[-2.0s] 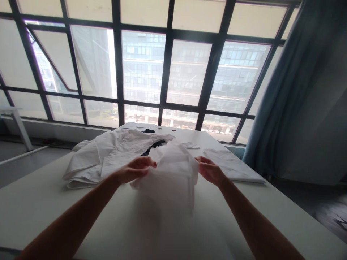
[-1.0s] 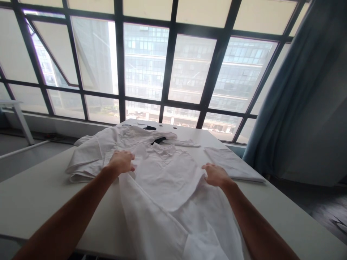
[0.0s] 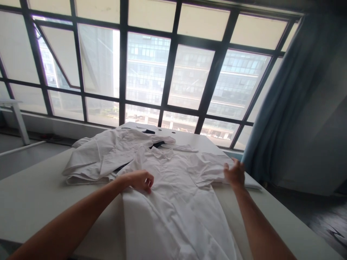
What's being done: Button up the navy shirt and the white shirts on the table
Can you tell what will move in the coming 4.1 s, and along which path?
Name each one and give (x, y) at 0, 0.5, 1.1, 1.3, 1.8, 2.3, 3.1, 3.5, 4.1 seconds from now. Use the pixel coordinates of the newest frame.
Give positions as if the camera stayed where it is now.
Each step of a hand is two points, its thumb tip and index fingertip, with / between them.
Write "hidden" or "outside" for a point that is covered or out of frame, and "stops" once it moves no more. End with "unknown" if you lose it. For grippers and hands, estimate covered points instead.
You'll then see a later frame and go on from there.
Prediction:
white button-up shirt with chest pocket: (169, 195) (160, 197) (163, 200) (163, 199) (164, 200) (165, 199) (164, 203) stops
right hand: (225, 162)/(229, 158) (176, 188)/(176, 182) (169, 187)/(168, 187) (167, 184)/(167, 187) (165, 182)/(169, 189) (168, 181)/(168, 184) (166, 182)/(165, 181) (167, 178)/(168, 181) (167, 178)/(168, 183)

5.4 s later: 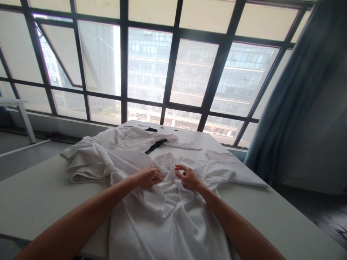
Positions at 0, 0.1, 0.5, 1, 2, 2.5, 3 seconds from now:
left hand: (161, 180)/(164, 184) (163, 184)/(166, 187) (161, 170)/(160, 174) (159, 167)/(159, 170) (153, 190)/(159, 182) (157, 172)/(153, 170) (151, 157)/(146, 162)
right hand: (176, 172)/(174, 167) (175, 175)/(173, 166) (176, 178)/(172, 165) (180, 169)/(179, 171) (187, 171)/(191, 173) (190, 179)/(196, 178) (184, 167)/(187, 179)

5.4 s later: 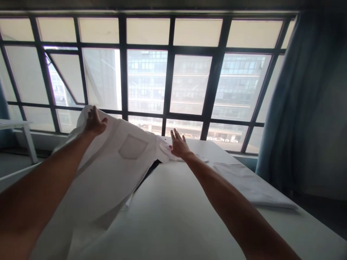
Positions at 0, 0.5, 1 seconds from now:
white button-up shirt with chest pocket: (103, 173) (98, 178) (93, 183)
folded white shirt: (250, 185) (250, 185) (233, 200)
right hand: (169, 146)/(170, 133) (200, 185)/(202, 175) (200, 206)/(202, 199)

